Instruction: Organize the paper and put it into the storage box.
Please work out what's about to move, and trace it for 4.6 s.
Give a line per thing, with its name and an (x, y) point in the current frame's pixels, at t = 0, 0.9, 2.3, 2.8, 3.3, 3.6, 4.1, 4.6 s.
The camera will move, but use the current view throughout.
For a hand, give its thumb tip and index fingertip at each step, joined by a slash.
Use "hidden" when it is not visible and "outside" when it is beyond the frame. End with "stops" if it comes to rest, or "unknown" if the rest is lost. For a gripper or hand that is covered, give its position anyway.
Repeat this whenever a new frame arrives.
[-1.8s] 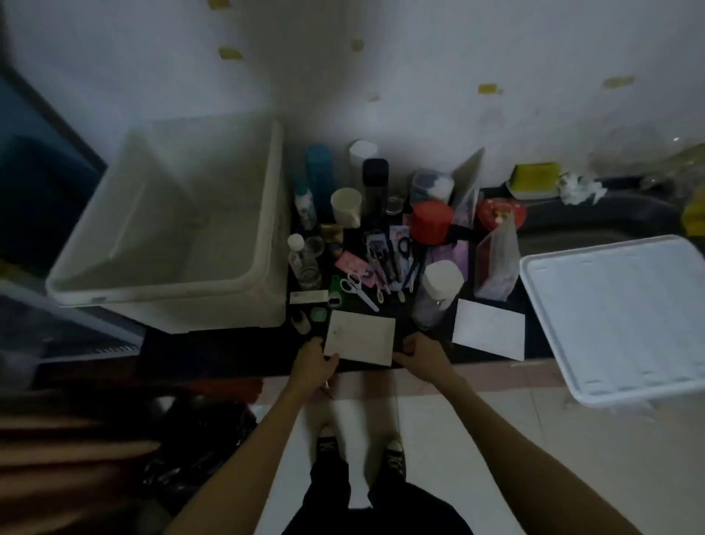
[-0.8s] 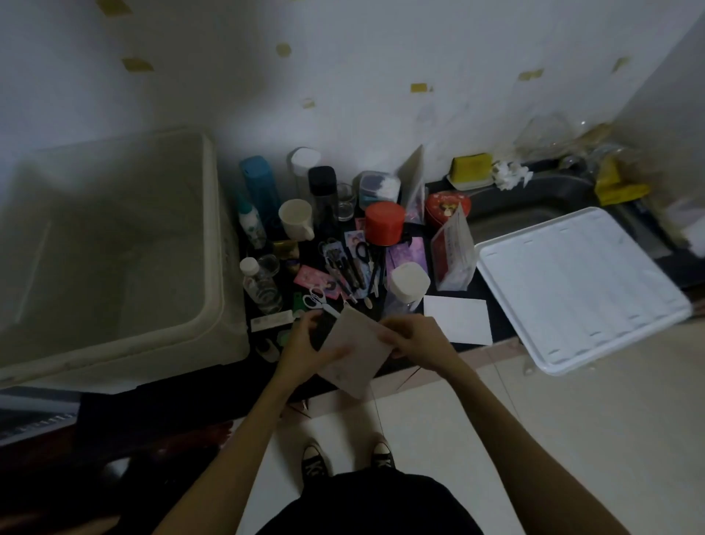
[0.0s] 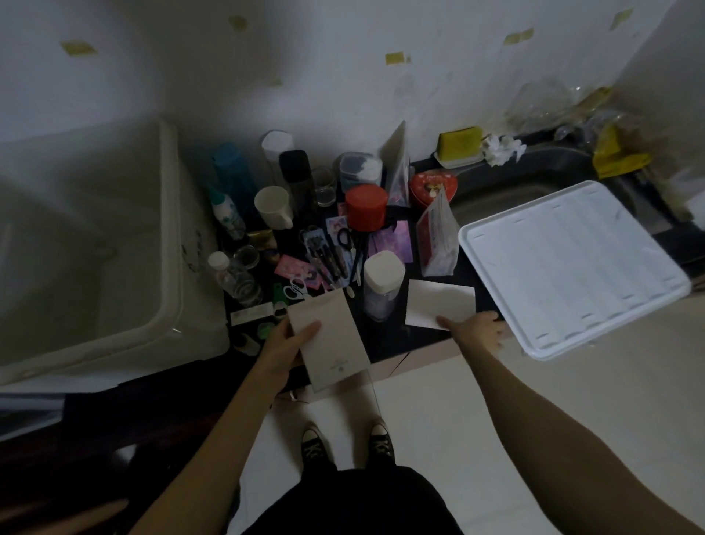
beige notebook: (328, 339) (344, 355) (322, 361) hidden hidden hidden hidden hidden
white notepad with pink edge: (441, 304) (453, 325) (326, 366) (319, 322) (343, 353) (357, 359) (444, 346) (465, 314)
left hand: (319, 323)/(312, 314) (335, 328)/(344, 328) (312, 333)/(319, 324) (286, 303)/(307, 302) (320, 334)/(322, 329) (336, 347)/(332, 340) (431, 392)/(429, 315) (462, 352)/(444, 291)
right hand: (438, 320)/(492, 320) (470, 315)/(463, 315) (344, 333)/(349, 329) (353, 335)/(346, 335) (366, 337)/(388, 333) (389, 359)/(386, 358) (468, 335)/(463, 334) (482, 312)/(487, 308)

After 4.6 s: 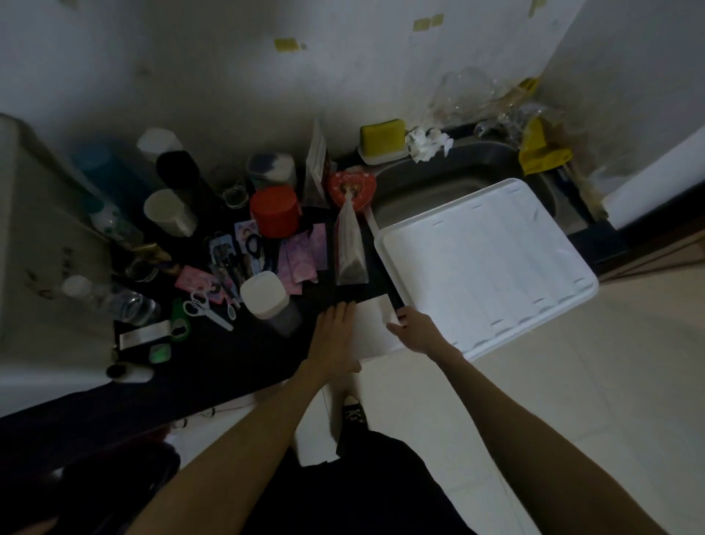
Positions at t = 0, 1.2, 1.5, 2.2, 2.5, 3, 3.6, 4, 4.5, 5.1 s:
white notepad with pink edge: (372, 328) (358, 324) stops
clear bottle with white lid: (270, 301) (270, 301) (270, 300) (192, 330) (171, 336) (170, 339) (168, 338) (155, 340) (144, 342) (146, 342)
dark bottle with black lid: (187, 183) (187, 183) (187, 183) (187, 183) (187, 183) (183, 176) (176, 251) (181, 324) (184, 327) (184, 329)
left hand: (366, 369)/(352, 304) (338, 325)/(336, 316) (251, 309)/(246, 311) (182, 369)/(162, 326) (167, 355)/(141, 321) (160, 358)/(140, 323) (168, 356)/(143, 320) (164, 352)/(129, 326) (135, 372)/(96, 312) (79, 209)/(65, 179)
right hand: (388, 325)/(397, 319) (343, 300)/(342, 294) (279, 316)/(277, 266) (158, 360)/(162, 313) (128, 304)/(142, 279) (173, 193)/(183, 152) (164, 269)/(165, 221) (173, 352)/(172, 307) (178, 357)/(167, 301) (135, 209)/(143, 183)

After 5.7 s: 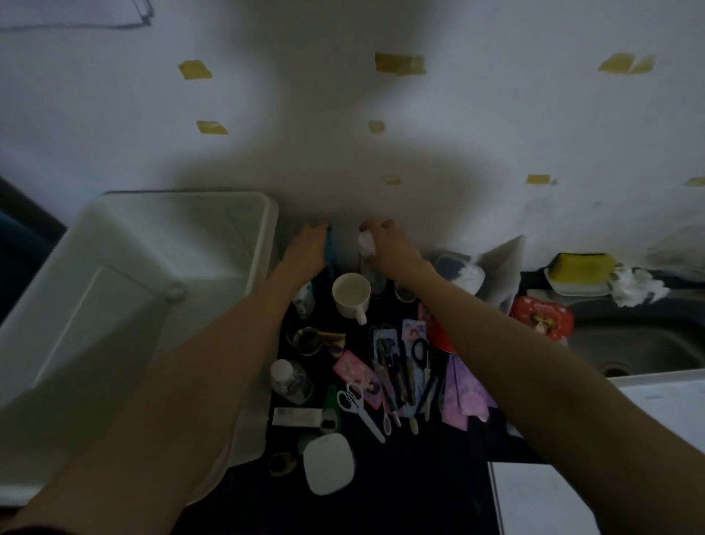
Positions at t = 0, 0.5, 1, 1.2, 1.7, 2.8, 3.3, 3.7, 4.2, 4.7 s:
clear bottle with white lid: (329, 464) (329, 464) (329, 464) (329, 464) (329, 464) (329, 464) (328, 454) (312, 451) stops
dark bottle with black lid: (386, 474) (386, 474) (386, 474) (386, 474) (386, 474) (386, 474) (377, 463) (360, 451) stops
blue bottle: (328, 249) (331, 218) (304, 399) outside outside outside (328, 518) (320, 513) (328, 516) (326, 518)
clear bottle with white lid: (370, 258) (393, 235) (458, 356) (473, 424) (476, 499) outside (401, 525) (377, 513) (384, 520) (380, 520)
left hand: (327, 260)/(327, 229) (335, 224)/(328, 180) (326, 425)/(315, 329) outside/(315, 485) outside outside/(314, 501) outside/(317, 447) outside/(309, 448) outside/(305, 449) outside/(303, 457)
right hand: (365, 258)/(365, 230) (389, 232)/(384, 192) (454, 349)/(442, 295) (465, 421)/(447, 367) (468, 497)/(453, 436) outside/(423, 490) outside/(402, 445) outside/(385, 444) outside/(384, 456) outside/(392, 454)

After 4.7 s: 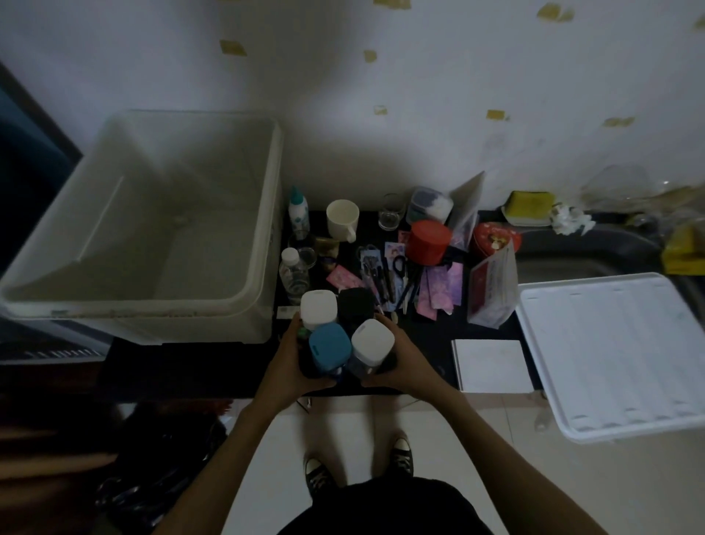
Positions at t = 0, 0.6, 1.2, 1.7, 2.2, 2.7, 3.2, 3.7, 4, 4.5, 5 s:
red round canister: (427, 242) (427, 242) (427, 242) (436, 235) (439, 231) (488, 169) (428, 227) (429, 238) (463, 228) stops
red heart-shaped tin: (497, 239) (497, 239) (497, 239) (503, 239) (512, 234) (519, 233) (549, 212) (549, 212) (549, 212) (549, 212) (530, 225)
translucent white pouch: (466, 212) (466, 212) (466, 212) (466, 212) (466, 212) (466, 212) (467, 219) (481, 201) (518, 189) (526, 185) (514, 220)
translucent pouch with red label: (492, 287) (492, 287) (492, 287) (492, 287) (492, 287) (492, 287) (492, 287) (492, 287) (493, 287) (495, 244) (499, 220)
left hand: (339, 385)/(309, 318) (346, 309)/(341, 299) (501, 279)/(484, 277) (473, 246)/(436, 220) (476, 230)/(427, 210) (512, 182)/(477, 146) (446, 240)/(411, 211) (440, 258)/(406, 232) (541, 264)/(504, 259) (505, 216)/(502, 223) (521, 181)/(528, 187)
right hand: (362, 384)/(379, 317) (428, 338)/(426, 322) (529, 251)/(534, 250) (506, 241)/(511, 251) (507, 238)/(508, 248) (515, 240)/(519, 251) (480, 194)/(483, 193) (516, 173)/(519, 168) (560, 152)/(556, 146) (565, 156)/(565, 128) (532, 189)/(522, 182)

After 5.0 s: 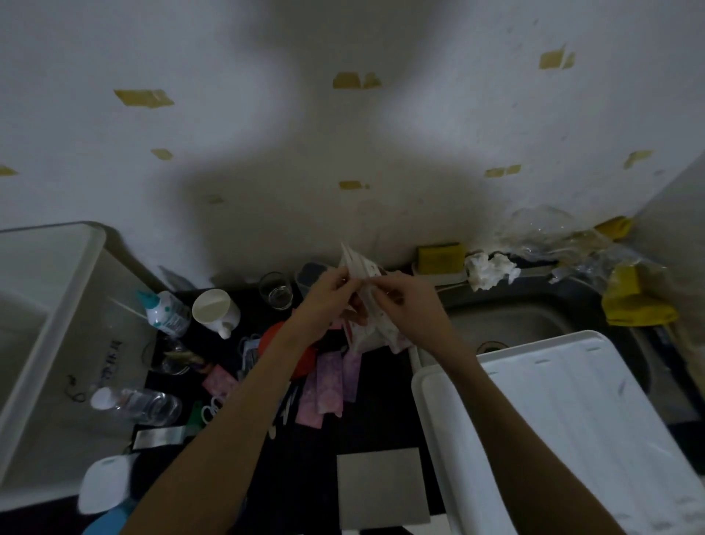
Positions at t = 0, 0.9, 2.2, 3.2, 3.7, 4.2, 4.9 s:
red round canister: (286, 349) (286, 349) (286, 349) (306, 345) (385, 410) (357, 415) (357, 415)
red heart-shaped tin: (397, 318) (402, 318) (419, 337) (384, 344) stops
translucent white pouch: (386, 309) (354, 321) (390, 282) stops
translucent pouch with red label: (361, 314) (323, 331) (363, 297) (359, 285) stops
left hand: (363, 277)/(374, 282) (324, 293)/(321, 314) (371, 267)/(360, 280) (318, 372)/(304, 317) (389, 440)/(388, 381) (305, 401)/(301, 399) (297, 407)/(289, 396)
right hand: (373, 289)/(364, 279) (404, 309)/(429, 313) (427, 330)/(437, 330) (389, 337)/(403, 346) (412, 347)/(416, 343) (340, 358)/(336, 350) (324, 343)/(319, 333)

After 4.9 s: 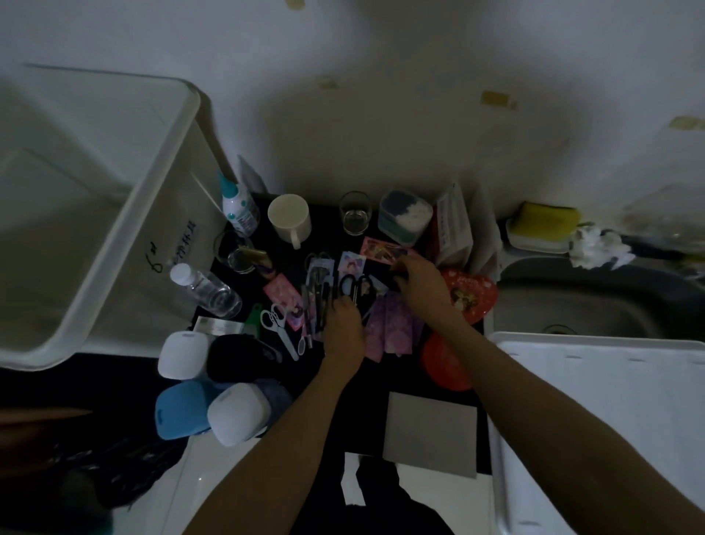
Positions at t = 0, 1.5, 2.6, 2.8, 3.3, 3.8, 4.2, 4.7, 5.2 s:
bunch of pens: (319, 303) (303, 345) (308, 363) (305, 366) (309, 361) (342, 345) (351, 349) (347, 349) (339, 302)
left hand: (356, 336)/(350, 323) (306, 346)/(314, 350) (318, 355)/(325, 367) (312, 359)/(320, 374) (318, 355)/(322, 365) (339, 332)/(359, 332) (350, 333)/(370, 342) (379, 359)/(368, 375) (362, 312)/(357, 319)
right hand: (400, 279)/(396, 268) (298, 290)/(317, 302) (314, 302)/(325, 301) (331, 303)/(350, 266) (353, 290)/(361, 289) (350, 341)/(351, 333) (360, 340)/(366, 318) (347, 322)/(336, 326) (331, 276)/(329, 279)

